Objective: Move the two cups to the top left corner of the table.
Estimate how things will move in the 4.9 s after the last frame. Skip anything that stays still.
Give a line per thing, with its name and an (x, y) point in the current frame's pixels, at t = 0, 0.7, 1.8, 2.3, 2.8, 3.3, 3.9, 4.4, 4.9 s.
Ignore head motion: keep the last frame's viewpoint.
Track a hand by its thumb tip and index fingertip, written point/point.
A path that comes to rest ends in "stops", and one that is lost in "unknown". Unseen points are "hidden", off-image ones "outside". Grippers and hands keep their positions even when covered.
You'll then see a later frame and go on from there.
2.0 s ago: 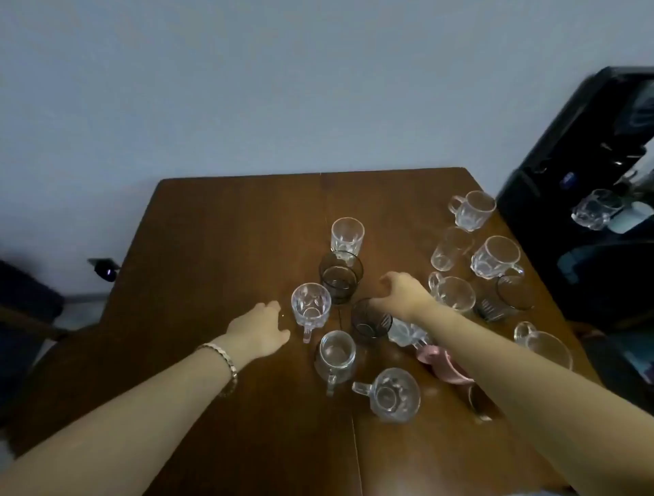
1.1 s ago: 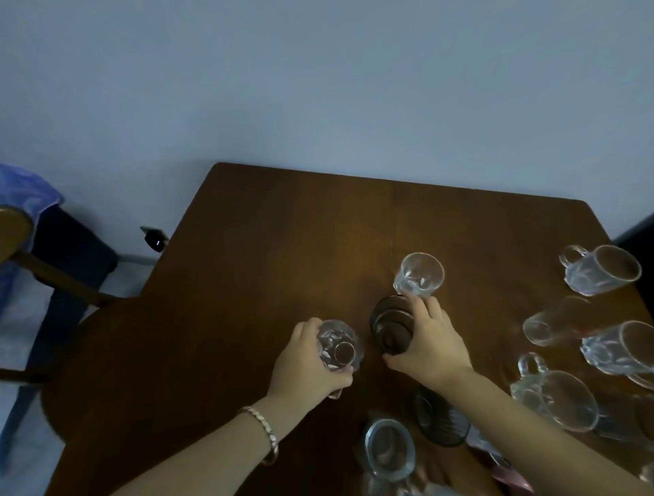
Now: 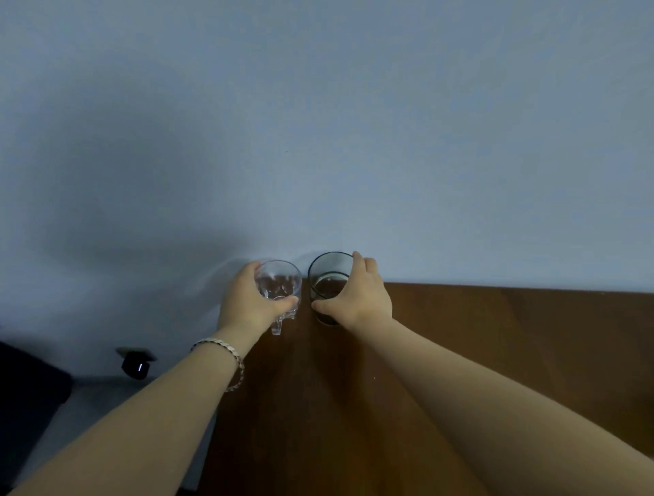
glass jar mug: hidden hidden outside outside (426, 324) (394, 289) (386, 285) stops
clear faceted glass mug: outside outside outside outside (544, 408) (445, 292) (435, 291) stops
left hand: (297, 300)/(264, 264) (425, 444)/(428, 431) outside outside (454, 335)/(423, 283) (401, 286)/(391, 256) (453, 347)/(447, 324) outside outside
right hand: (311, 301)/(353, 249) outside/(534, 468) outside outside (544, 442)/(550, 353) (441, 304)/(456, 266) (510, 383)/(498, 353) outside outside

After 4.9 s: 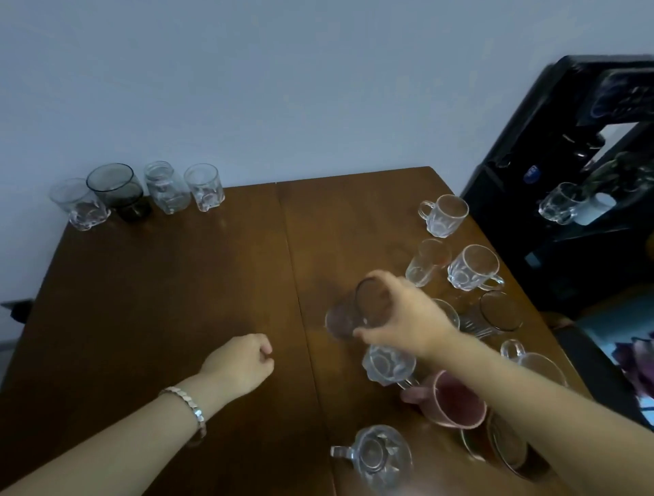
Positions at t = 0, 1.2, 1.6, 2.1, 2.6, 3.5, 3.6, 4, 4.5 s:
ribbed gray tumbler: (359, 310) (284, 256) (240, 181) stops
clear faceted glass mug: (389, 363) (197, 244) (141, 222) (106, 246) (84, 246) (71, 247) stops
yellowish clear glass mug: (446, 315) (446, 315) (446, 315) (446, 315) (446, 315) (446, 315) (446, 315) (435, 315) (408, 327)
left hand: (273, 355)/(274, 344) (208, 259)/(189, 216) (143, 234)/(136, 195) (98, 259)/(110, 221) (95, 251)/(62, 218) (242, 302)/(248, 290) (281, 311)/(286, 301) (363, 353)/(360, 338) outside/(406, 417)
right hand: (353, 333)/(362, 274) (265, 259)/(292, 225) (222, 183)/(251, 162) (233, 214)/(250, 196) (198, 255)/(203, 246) (310, 329)/(315, 318) (366, 322)/(371, 305) (409, 329)/(427, 290) (384, 337)/(406, 299)

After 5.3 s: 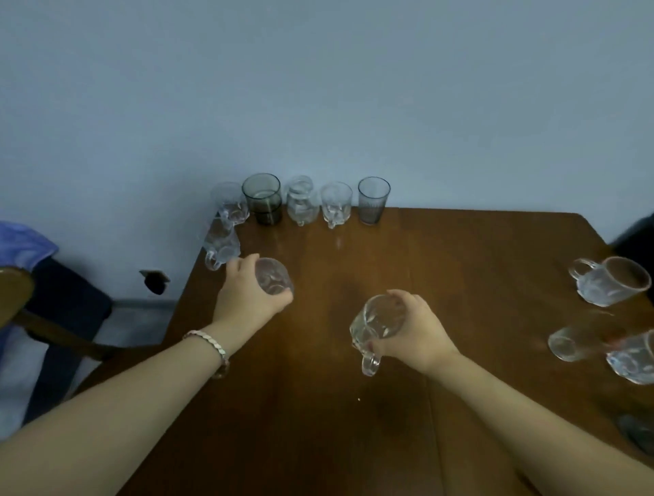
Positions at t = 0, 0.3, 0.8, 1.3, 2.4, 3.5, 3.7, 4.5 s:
clear faceted glass mug: (272, 278) (263, 235) (262, 230) (259, 235) hidden (257, 239) stops
yellowish clear glass mug: (377, 324) (327, 292) (303, 237) (293, 239) stops
pink mug: outside outside outside outside outside (469, 405) (370, 348) (343, 232)
clear faceted glass mug: hidden hidden hidden hidden outside outside (540, 378) (384, 259)
left hand: (293, 292)/(260, 254) (277, 245)/(259, 218) (275, 234)/(253, 210) (271, 240)/(251, 207) outside/(617, 480) (516, 445)/(474, 364) (403, 374)/(366, 316) (356, 235)/(330, 208)
right hand: (366, 349)/(383, 289) (308, 303)/(331, 257) (290, 243)/(307, 209) (277, 254)/(310, 212) outside outside (534, 411)/(531, 326) (372, 267)/(386, 230)

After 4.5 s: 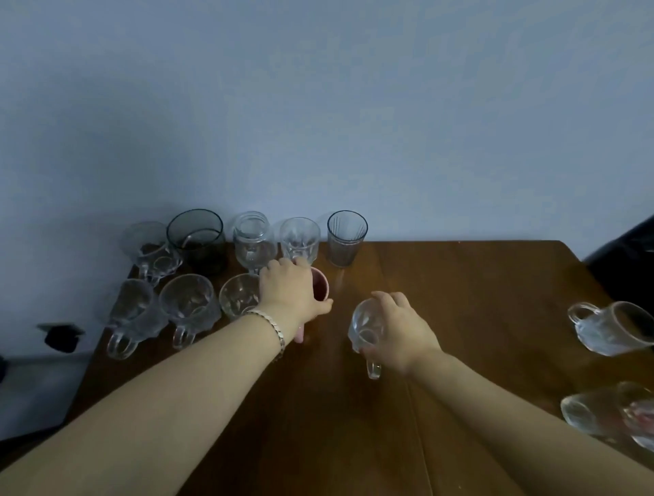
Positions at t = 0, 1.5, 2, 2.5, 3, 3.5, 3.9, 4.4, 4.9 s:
clear faceted glass mug: (369, 327) (353, 291) stops
ribbed gray tumbler: outside outside outside outside outside (135, 392) (158, 358) (168, 357) (120, 355)
wide amber glass cup: hidden outside outside outside outside outside (181, 392) (174, 376) (158, 373)
left hand: (331, 297)/(294, 259) outside outside outside outside (112, 488)/(66, 403) (98, 423)/(80, 349) (97, 423)/(79, 345) outside
right hand: (356, 344)/(369, 287) outside outside outside outside/(647, 489) outside/(274, 438) (130, 457)/(176, 353) (161, 449)/(203, 356) outside

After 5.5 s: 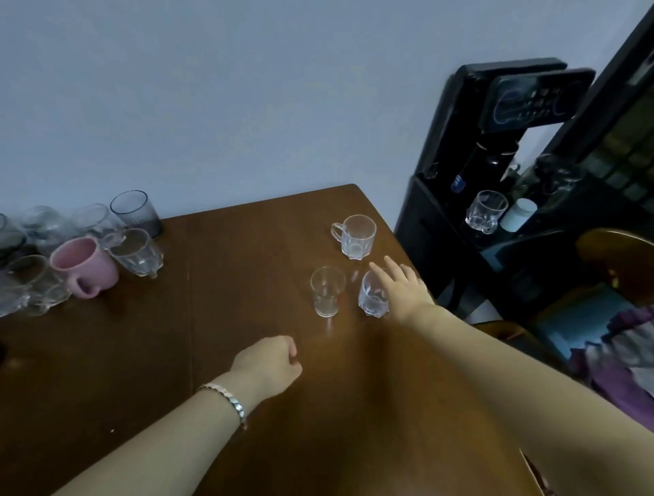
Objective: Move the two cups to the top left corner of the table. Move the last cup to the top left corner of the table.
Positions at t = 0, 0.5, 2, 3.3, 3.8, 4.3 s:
slim clear glass: (327, 290) (324, 291) (24, 335) (20, 331) stops
clear faceted glass mug: (375, 294) (389, 312) (73, 316) (78, 317) stops
clear faceted glass mug: (357, 236) (357, 236) (357, 236) (355, 239) (350, 270) (302, 289)
left hand: (298, 359)/(297, 350) (337, 300)/(311, 250) (7, 330)/outside (291, 279)/(289, 280) (263, 289)/(263, 291) (177, 317)/(180, 306)
right hand: (385, 311)/(372, 259) (383, 326)/(388, 281) (45, 336)/(77, 292) (345, 228)/(371, 194) (358, 277)/(329, 250) (290, 303)/(289, 259)

